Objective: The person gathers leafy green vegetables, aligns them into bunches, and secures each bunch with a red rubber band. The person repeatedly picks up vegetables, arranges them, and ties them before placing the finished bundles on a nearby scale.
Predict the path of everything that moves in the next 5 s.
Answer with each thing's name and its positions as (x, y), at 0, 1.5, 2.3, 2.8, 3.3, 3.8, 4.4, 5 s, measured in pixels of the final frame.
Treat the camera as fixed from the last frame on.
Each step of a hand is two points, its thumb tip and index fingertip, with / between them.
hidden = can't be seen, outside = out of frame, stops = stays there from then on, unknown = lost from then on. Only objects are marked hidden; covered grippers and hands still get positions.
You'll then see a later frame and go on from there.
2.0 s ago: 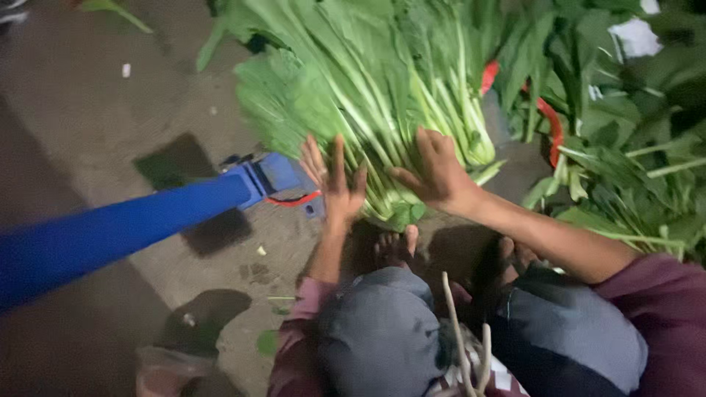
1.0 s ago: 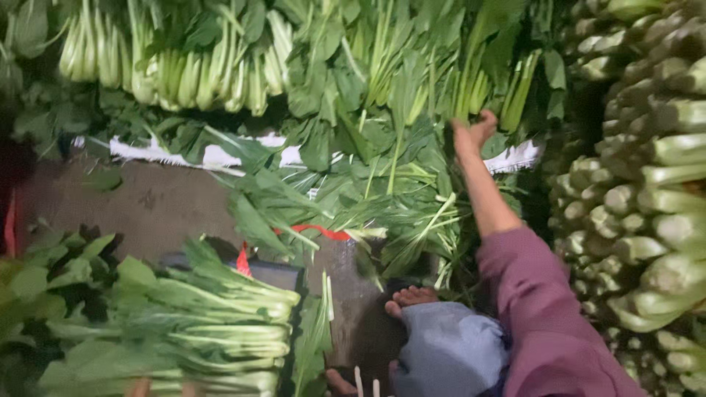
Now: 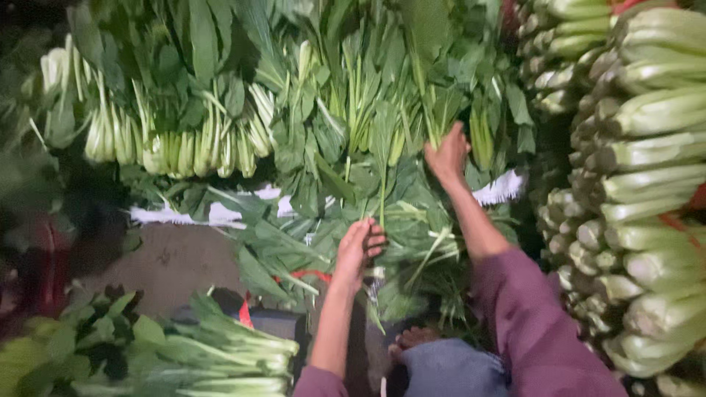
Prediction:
bunch of leafy greens: (439, 94) (297, 250) (303, 269) (294, 259) (298, 265) (283, 273) (310, 264) (308, 258)
handful of leafy greens: hidden (402, 128) (408, 107) (416, 80) (448, 133) (331, 178) (317, 237) hidden
left hand: (366, 223)/(374, 221) (351, 289)/(361, 266) (329, 284)/(344, 267) (316, 284)/(337, 264) (316, 290)/(334, 270) (338, 291)/(344, 264) (327, 291)/(348, 259) (329, 277)/(354, 247)
right hand: (424, 141)/(457, 119) (354, 277)/(357, 263) (387, 135)/(400, 127) (414, 132)/(399, 129) (459, 187)/(435, 173) (368, 249)/(367, 212) (349, 257)/(346, 236) (322, 219)/(312, 215)

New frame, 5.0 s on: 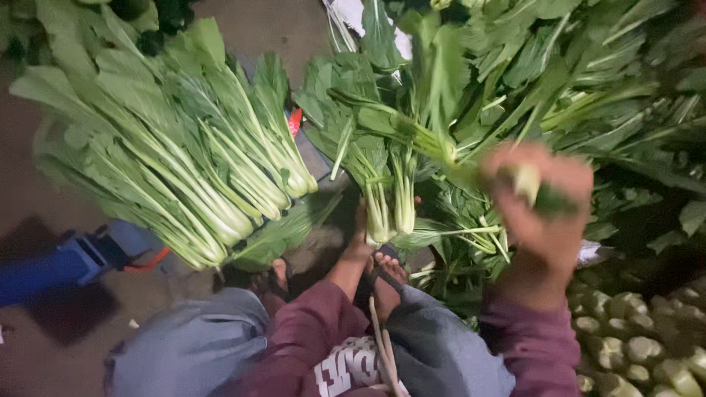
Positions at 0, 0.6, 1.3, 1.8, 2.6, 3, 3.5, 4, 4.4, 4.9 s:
bunch of leafy greens: (370, 154) (374, 145) (390, 146) (386, 142) (379, 148) (370, 160) (368, 155) (372, 159) (376, 152) (390, 170)
left hand: (368, 185)/(408, 185) (377, 190)/(400, 195) (392, 192)/(418, 201) (387, 190)/(411, 192) (375, 193)/(405, 194) (367, 204)/(399, 201) (350, 201)/(381, 200) (358, 201)/(381, 198) (379, 211)/(380, 197) (372, 202)/(364, 173)
right hand: (504, 177)/(499, 164) (612, 243)/(676, 244) (452, 249)/(453, 243) (374, 188)/(356, 172) (613, 172)/(634, 147) (434, 185)/(439, 180) (410, 222)/(409, 208) (402, 222)/(398, 206) (382, 224)/(390, 199) (407, 189)/(387, 186)

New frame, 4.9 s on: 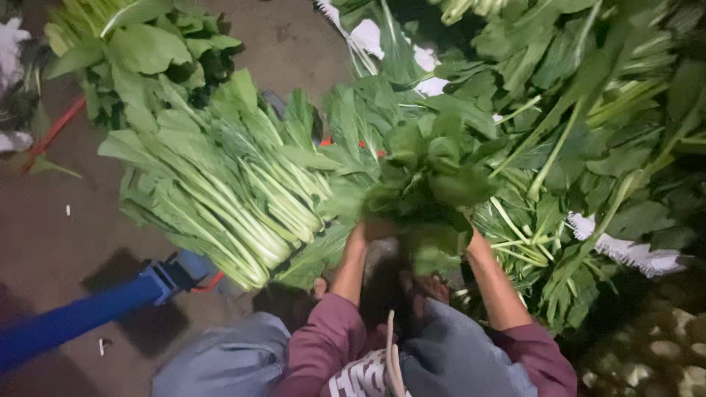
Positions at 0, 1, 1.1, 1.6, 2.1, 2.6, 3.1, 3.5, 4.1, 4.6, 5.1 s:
bunch of leafy greens: (425, 182) (323, 103) (263, 116) (216, 179) (236, 191) (244, 170) stops
bunch of leafy greens: hidden hidden hidden hidden hidden (607, 89) (609, 82) (600, 75) (625, 52) (666, 14) (581, 112)
left hand: (407, 217)/(399, 187) (329, 147)/(323, 163) (274, 158)/(267, 179) (277, 205)/(285, 185) (278, 200)/(288, 176) (302, 178)/(308, 150) (535, 121)/(545, 114) (521, 93)/(508, 89) (545, 71)/(553, 69) (600, 86)/(584, 78) (495, 210)/(480, 180)
right hand: (444, 200)/(425, 198) (350, 171)/(343, 139) (298, 179)/(300, 154) (280, 224)/(293, 173) (317, 212)/(329, 177) (469, 202)/(471, 189) (598, 140)/(587, 134) (579, 124)/(569, 129) (594, 95)/(590, 87) (638, 92)/(612, 75) (530, 210)/(522, 190)

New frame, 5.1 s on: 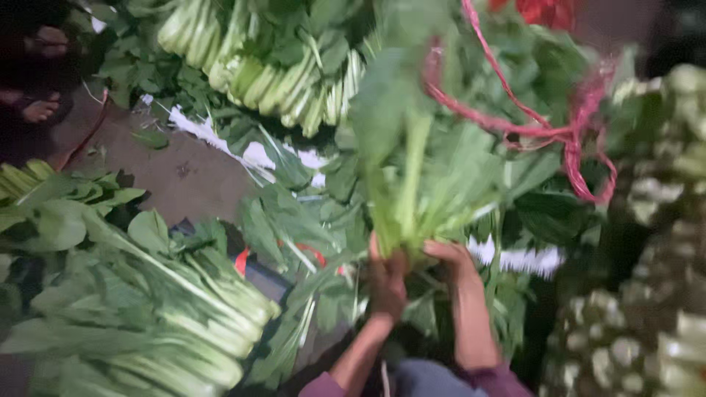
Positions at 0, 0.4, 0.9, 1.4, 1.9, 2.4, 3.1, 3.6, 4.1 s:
bunch of leafy greens: (425, 160) (306, 226) (319, 238) (332, 234) (324, 231) (282, 238) (295, 229) (291, 242) (288, 242)
tangle of red string: (546, 130) (505, 215) (434, 205) stops
left hand: (398, 255)/(379, 233) (342, 299)/(335, 279) (369, 287)/(353, 270) (331, 283)/(350, 278) (331, 297)/(354, 279) (329, 319)/(322, 292) (329, 274)/(350, 263) (309, 293)/(334, 270) (300, 288)/(331, 269)
right hand: (430, 244)/(421, 228) (354, 292)/(352, 270) (405, 255)/(408, 244) (387, 264)/(392, 241) (381, 265)/(386, 254) (481, 262)/(458, 234) (343, 280)/(340, 256) (389, 254)/(392, 243) (445, 256)/(451, 240)

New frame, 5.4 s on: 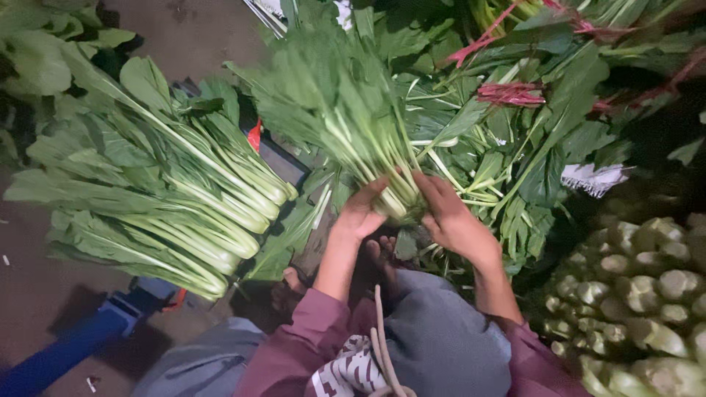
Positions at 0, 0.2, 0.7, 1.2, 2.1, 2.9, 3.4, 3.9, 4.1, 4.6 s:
bunch of leafy greens: (347, 127) (345, 123) (336, 128) (263, 112) (292, 122) (286, 127) (269, 128) (301, 134) (314, 137) (307, 132)
left hand: (380, 177)/(397, 168) (377, 178)/(395, 169) (367, 176)/(389, 154) (293, 170)/(311, 144) (304, 162)/(329, 143) (286, 174)/(318, 147) (277, 189)/(321, 145) (314, 190)/(342, 158) (320, 185)/(345, 156) (305, 181)/(336, 158)
right hand: (429, 218)/(420, 172) (429, 201)/(424, 161) (445, 216)/(441, 189) (524, 184)/(558, 159) (410, 184)/(399, 166) (524, 170)/(538, 155) (421, 131)/(414, 120) (400, 155)/(399, 145) (390, 162)/(387, 162) (365, 164)/(362, 143)

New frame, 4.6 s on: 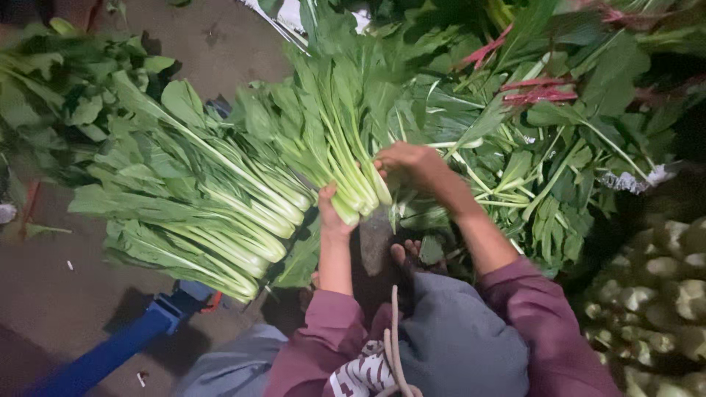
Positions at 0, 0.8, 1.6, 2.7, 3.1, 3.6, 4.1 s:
bunch of leafy greens: (331, 138) (292, 142) (294, 134) (353, 111) (373, 114) (356, 81) (191, 111)
left hand: (330, 186)/(360, 163) (291, 190)/(314, 154) (294, 182)/(316, 142) (386, 168)/(406, 162) (385, 164)/(400, 151) (352, 127)/(370, 113) (202, 183)/(223, 161)
right hand: (389, 167)/(385, 147) (415, 177)/(417, 155) (384, 159)/(397, 127) (441, 127)/(406, 135) (442, 159)/(441, 124) (394, 119)/(423, 113) (237, 169)/(233, 124)

